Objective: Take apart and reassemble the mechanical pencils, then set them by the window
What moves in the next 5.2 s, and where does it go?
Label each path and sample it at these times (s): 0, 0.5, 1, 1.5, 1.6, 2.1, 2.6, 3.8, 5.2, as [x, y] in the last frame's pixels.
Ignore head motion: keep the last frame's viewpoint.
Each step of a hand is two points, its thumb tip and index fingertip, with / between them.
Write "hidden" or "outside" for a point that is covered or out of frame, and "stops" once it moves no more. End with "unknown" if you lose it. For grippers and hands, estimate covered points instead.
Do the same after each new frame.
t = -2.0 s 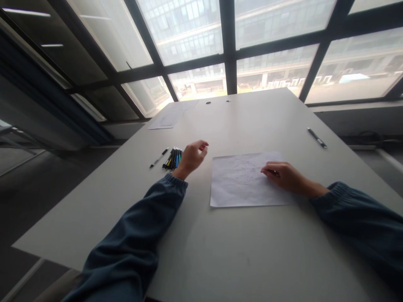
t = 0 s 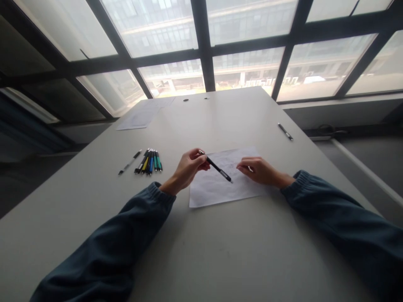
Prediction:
black mechanical pencil (barrel): [218, 169] [229, 158] stops
left hand: [207, 157]/[204, 158] [215, 162]/[211, 158] [212, 163]/[211, 160] [212, 162]/[211, 159] [212, 162]/[211, 159] [212, 162]/[211, 159] [212, 162]/[211, 160] [212, 162]/[211, 160] [212, 162]/[212, 163]
right hand: [239, 168]/[239, 172] [245, 157]/[242, 156] [248, 156]/[249, 155] [248, 156]/[248, 156] [248, 156]/[248, 156] [249, 156]/[249, 156] [249, 156]/[249, 157] [249, 156]/[249, 159] [250, 155]/[250, 161]

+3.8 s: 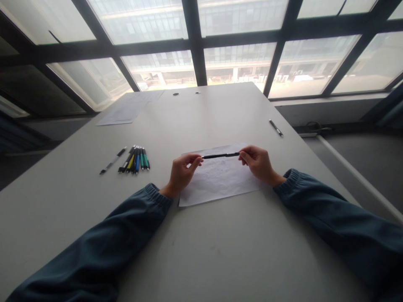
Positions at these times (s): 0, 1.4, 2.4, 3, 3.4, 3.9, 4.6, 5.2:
left hand: [202, 159]/[201, 157] [202, 159]/[202, 161] [203, 159]/[203, 163] [203, 159]/[203, 164] stops

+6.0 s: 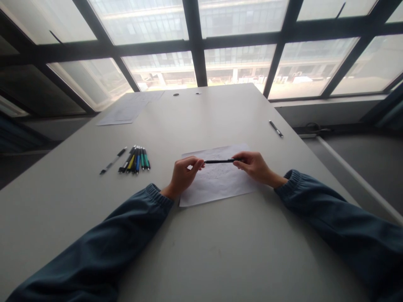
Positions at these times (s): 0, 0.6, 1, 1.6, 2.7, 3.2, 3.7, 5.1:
left hand: [203, 160]/[204, 168] [205, 164]/[207, 162] [205, 165]/[205, 164] [205, 166]/[206, 167] [205, 166]/[204, 172] [204, 165]/[201, 175] [207, 166]/[206, 157] [202, 163]/[207, 165]
right hand: [233, 162]/[232, 159] [234, 159]/[236, 166] [234, 159]/[235, 165] [235, 159]/[241, 170] [234, 162]/[234, 169] [232, 164]/[229, 162] stops

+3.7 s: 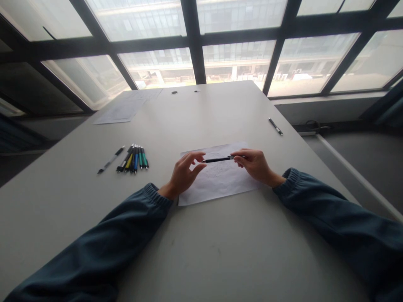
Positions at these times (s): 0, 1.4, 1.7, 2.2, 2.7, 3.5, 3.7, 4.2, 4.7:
black mechanical pencil (barrel): [222, 159] [222, 161] [222, 158] [223, 159] [222, 161] [225, 158] [226, 157] [237, 148] [232, 149]
left hand: [206, 165]/[205, 156] [201, 162]/[206, 163] [205, 164]/[206, 158] [204, 163]/[206, 158] [203, 163]/[207, 160] [209, 166]/[210, 162] [207, 163]/[208, 162] [200, 159]/[201, 159] [205, 164]/[207, 164]
right hand: [234, 157]/[230, 156] [232, 160]/[229, 159] [233, 158]/[230, 157] [233, 159]/[229, 158] [232, 161]/[228, 160] [234, 157]/[231, 155] [235, 156]/[232, 155] [247, 147]/[244, 145] [239, 150]/[238, 148]

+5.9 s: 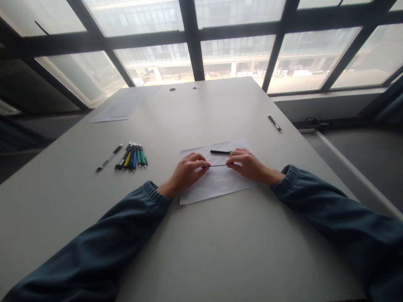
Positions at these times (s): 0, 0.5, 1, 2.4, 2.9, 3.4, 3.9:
right hand: [228, 165]/[227, 168] [234, 159]/[232, 162] [234, 155]/[232, 159] [233, 160]/[233, 163] [233, 159]/[233, 162] [232, 160]/[232, 163] [230, 162]/[229, 165]

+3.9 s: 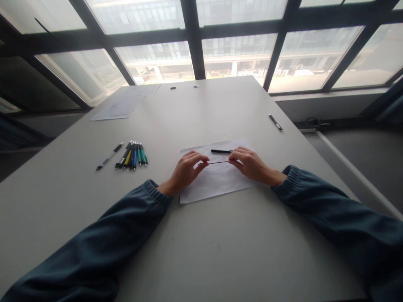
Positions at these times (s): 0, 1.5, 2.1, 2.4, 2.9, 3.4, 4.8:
black mechanical pencil (barrel): [222, 151] [222, 151] [222, 151] [222, 151] [222, 151] [222, 151] [231, 147]
thin inner lead tube: [219, 162] [222, 154] [217, 159] [217, 161] [218, 162] [217, 164] [211, 154]
left hand: [209, 163]/[209, 162] [204, 162]/[203, 161] [207, 162]/[205, 161] [209, 164]/[206, 162] [209, 165]/[209, 162] [208, 166]/[210, 166] [200, 158]/[202, 158]
right hand: [231, 161]/[230, 164] [233, 155]/[230, 158] [230, 159]/[228, 163] [230, 160]/[228, 164] [229, 162]/[228, 165] [228, 165]/[225, 167] [239, 149]/[237, 147]

